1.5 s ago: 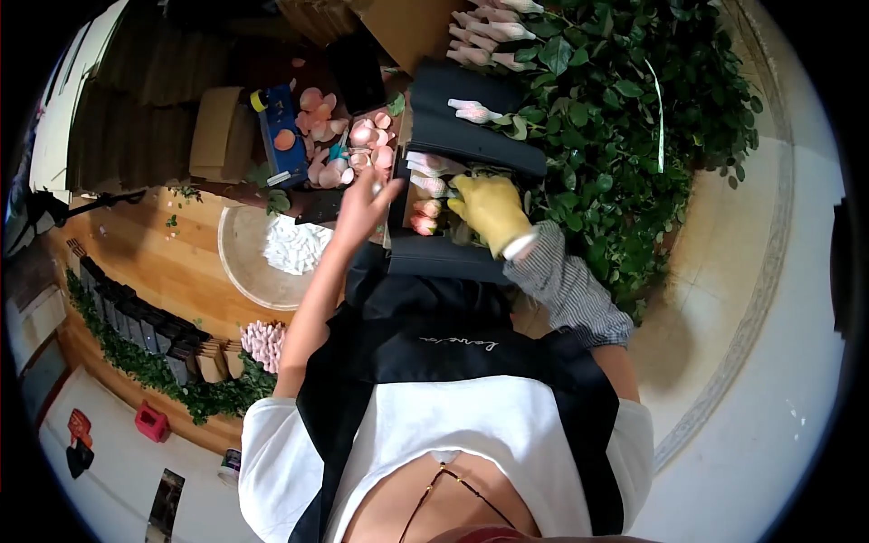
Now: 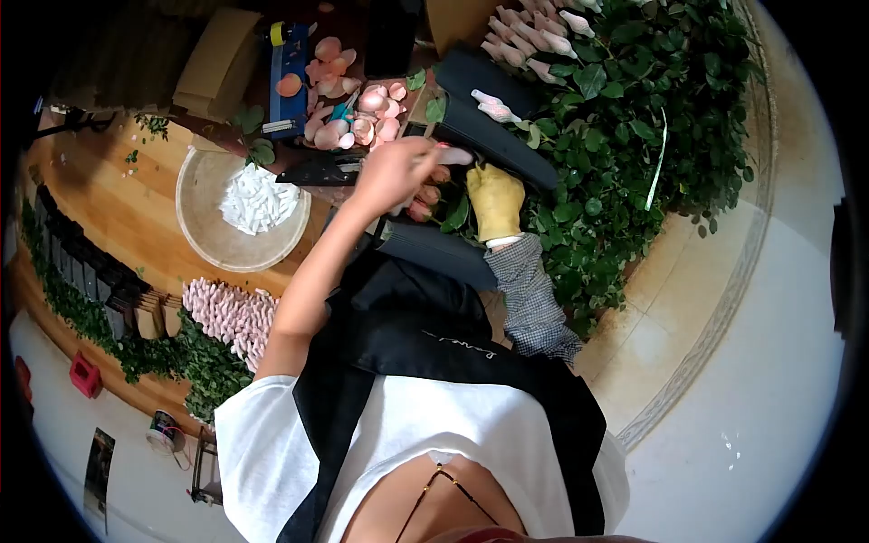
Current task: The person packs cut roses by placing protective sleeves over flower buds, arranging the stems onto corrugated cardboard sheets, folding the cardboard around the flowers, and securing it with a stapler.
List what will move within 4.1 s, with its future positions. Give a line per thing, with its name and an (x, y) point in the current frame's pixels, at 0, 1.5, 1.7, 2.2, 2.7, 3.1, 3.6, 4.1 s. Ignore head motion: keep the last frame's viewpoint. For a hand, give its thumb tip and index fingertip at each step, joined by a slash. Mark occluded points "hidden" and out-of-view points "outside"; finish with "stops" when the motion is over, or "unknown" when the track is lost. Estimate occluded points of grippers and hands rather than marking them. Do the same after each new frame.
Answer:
left hand: (436, 154)/(429, 151) (468, 218)/(473, 194) (468, 216)/(471, 193) (461, 205)/(443, 198) (436, 189)/(426, 188) (463, 213)/(456, 191) (401, 161)/(396, 137) (450, 190)/(448, 181)
right hand: (472, 170)/(477, 162) (469, 218)/(468, 202) (474, 221)/(468, 206) (469, 218)/(472, 199) stops

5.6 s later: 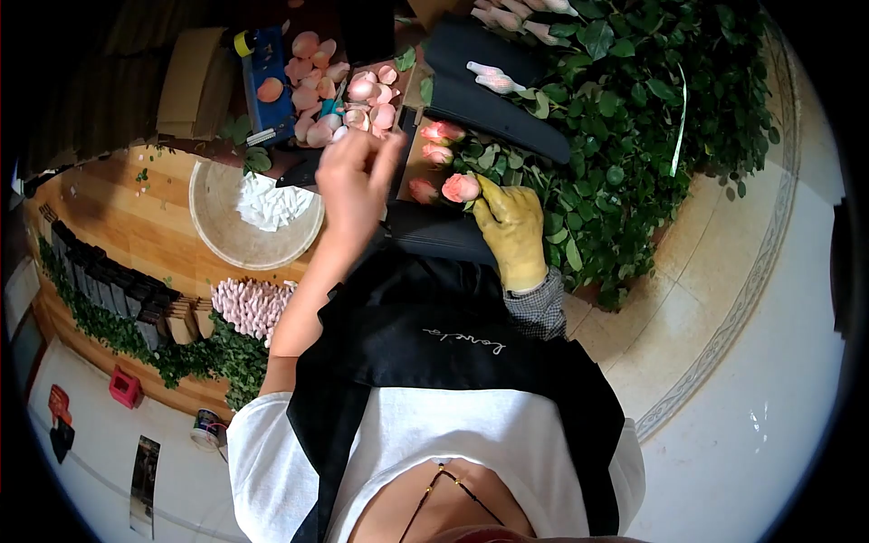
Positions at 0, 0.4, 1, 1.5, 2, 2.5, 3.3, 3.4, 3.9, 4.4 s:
pink rose with bare bud: (462, 187) (462, 188) (461, 187) (428, 174) (421, 179) (423, 169) stops
left hand: (397, 145)/(385, 151) (411, 159)/(407, 149) (425, 175)/(427, 164) (405, 161)/(404, 154) (403, 171)/(410, 151) (441, 205)/(428, 203) (443, 193)/(434, 187) (440, 189)/(431, 185) (435, 151)/(421, 127) (417, 141)/(415, 129)
right hand: (477, 202)/(477, 176) (476, 201)/(477, 177) (475, 201)/(475, 176) (443, 189)/(456, 185) (434, 206)/(449, 189) (448, 164)/(458, 165) (460, 164)/(461, 153) (463, 163)/(462, 161) (476, 163)/(478, 144) (457, 158)/(460, 132)

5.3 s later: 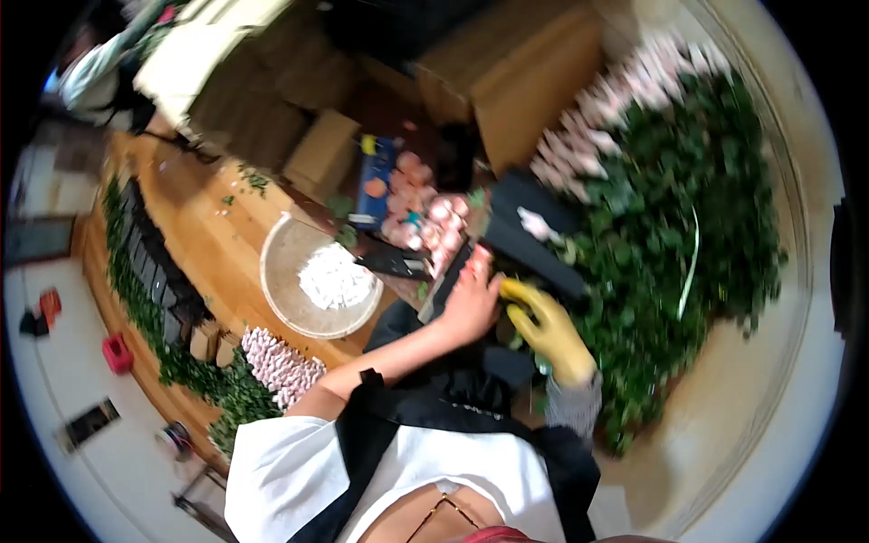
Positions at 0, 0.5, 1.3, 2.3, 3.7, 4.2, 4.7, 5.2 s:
black corrugated wrapping sheet: (530, 250) (534, 253) (513, 320) (493, 321) (526, 284) stops
small brown cardboard piece: (320, 153) (320, 153) (320, 153) (312, 130) (491, 278) (492, 282) (493, 275) (493, 275)
leafy rose with white sleeve: hidden hidden hidden hidden hidden (627, 222) (657, 282) (537, 347)
left hand: (491, 301)/(498, 272) (490, 300)/(498, 274) (487, 307)/(487, 285) (326, 156)/(291, 118) (480, 311)/(471, 307) (484, 317)/(480, 305) (483, 322)/(489, 302) (494, 301)/(485, 293)
right hand: (514, 309)/(508, 285) (572, 281)/(579, 272) (515, 294)/(510, 262) (484, 315)/(492, 270) (491, 307)/(499, 271) (649, 256)/(650, 250) (716, 290)/(722, 268) (553, 349)/(552, 346)

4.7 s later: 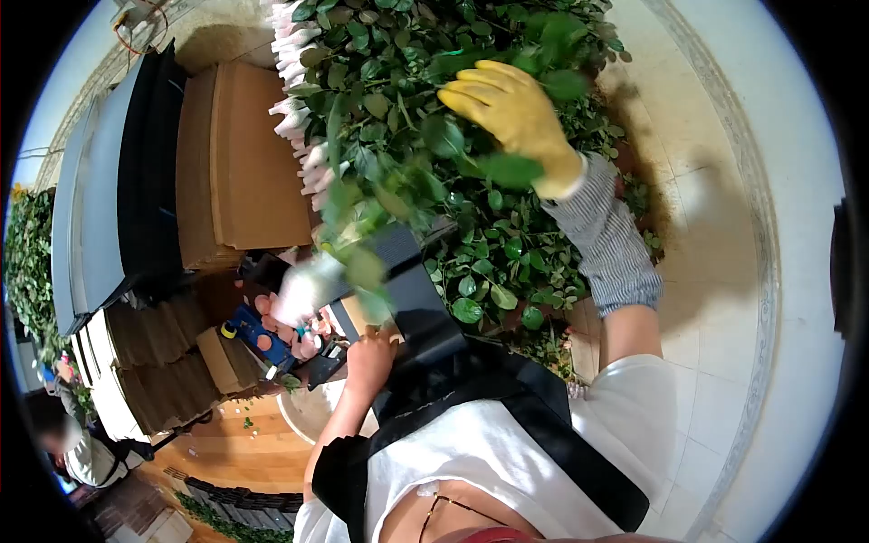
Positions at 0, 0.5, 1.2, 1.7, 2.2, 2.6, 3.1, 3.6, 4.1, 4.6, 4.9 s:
leafy rose with white sleeve: (401, 197) (455, 306) (449, 298) stops
leafy rose with white sleeve: hidden hidden hidden hidden hidden (400, 140) (430, 141) (380, 126) (384, 122) (353, 182) (423, 169)
left hand: (396, 342)/(383, 326) (377, 327)/(378, 322) (387, 343)/(381, 326) (389, 344)/(379, 330) (390, 343)/(380, 329) (391, 345)/(380, 330) (391, 341)/(381, 326) stops
right hand: (467, 111)/(449, 89) (482, 283)/(480, 282) (467, 175)/(470, 166) (371, 55)/(376, 49) (441, 146)/(429, 125) (428, 146)/(419, 133) (457, 134)/(447, 118) (427, 119)/(401, 90) (406, 114)/(392, 82) (361, 139)/(335, 128) (431, 141)/(418, 120)

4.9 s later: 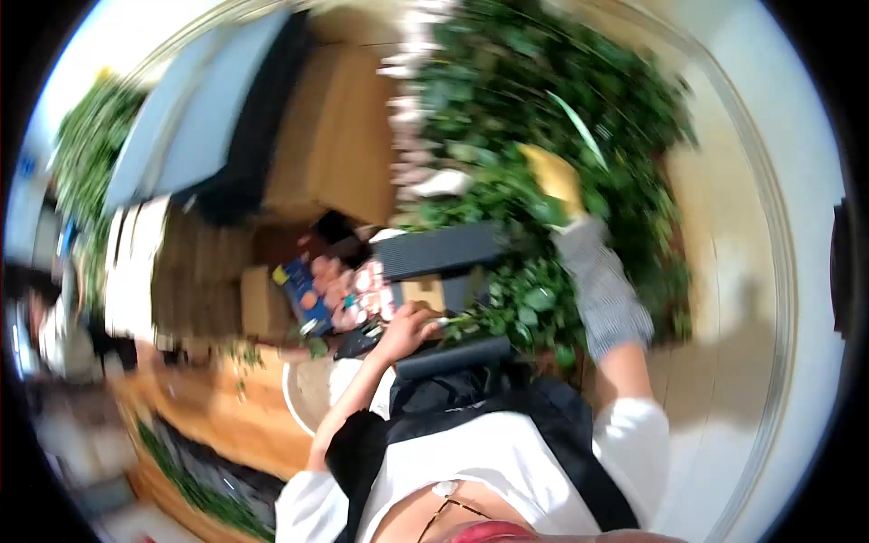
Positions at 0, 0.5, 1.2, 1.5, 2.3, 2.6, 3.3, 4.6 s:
leafy rose with white sleeve: (516, 186) (525, 195) (508, 242) (501, 337) (498, 315) (503, 323) stops
leafy rose with white sleeve: hidden hidden hidden (483, 203) (483, 203) (482, 201) (515, 322) (512, 307)
left hand: (435, 327)/(437, 315) (443, 324)/(442, 314) (436, 334)/(438, 314) (432, 312)/(433, 307) (432, 320)/(432, 299) (436, 331)/(436, 306) (417, 319)/(418, 309) (419, 333)/(427, 310)
right hand: (527, 166)/(521, 146) (544, 190)/(531, 168) (557, 255)/(534, 231) (530, 331)/(530, 333) (519, 319)/(518, 306) (499, 203)/(489, 178) (565, 301)/(550, 293) (530, 206)/(524, 199)

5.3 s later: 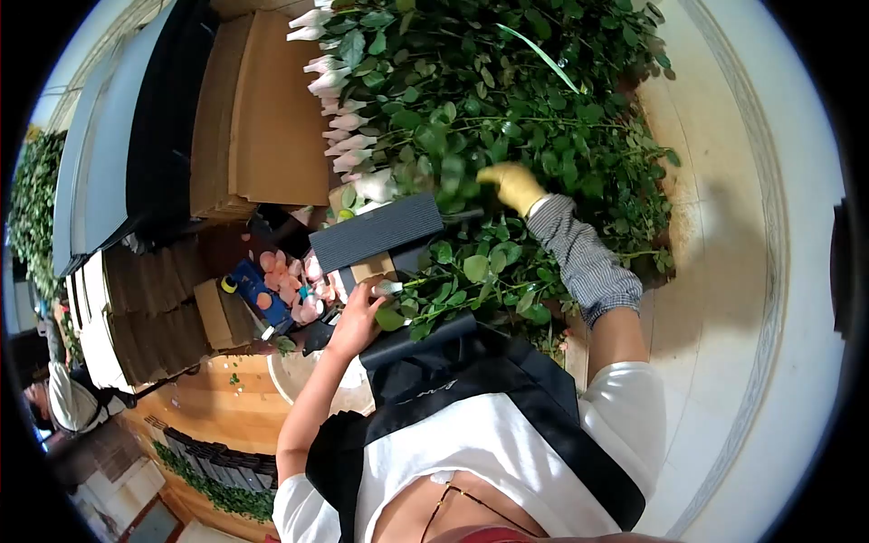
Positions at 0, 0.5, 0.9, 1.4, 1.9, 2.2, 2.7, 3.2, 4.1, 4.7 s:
leafy rose with white sleeve: hidden (470, 121) (495, 104) (565, 166) (476, 252) (479, 253) (457, 242) stops
leafy rose with white sleeve: (455, 179) (442, 158) (442, 158) (442, 158) (442, 158) (442, 158) (467, 142) (455, 242) (430, 263) (430, 263)
left hand: (379, 318)/(385, 295) (378, 322)/(386, 301) (377, 320)/(384, 298) (380, 320)/(382, 282) (382, 316)/(382, 283) (380, 314)/(386, 278) (374, 312)/(383, 282) (394, 308)/(381, 281) (355, 317)/(348, 309) (386, 328)/(370, 333)
right hand: (497, 186)/(480, 177) (483, 125)/(480, 117) (540, 115)/(534, 102) (619, 172)/(613, 156) (514, 247)/(512, 246) (520, 247)/(515, 239) (501, 134)/(499, 129) (529, 231)/(519, 224) (419, 300)/(401, 266) (410, 313)/(415, 310)

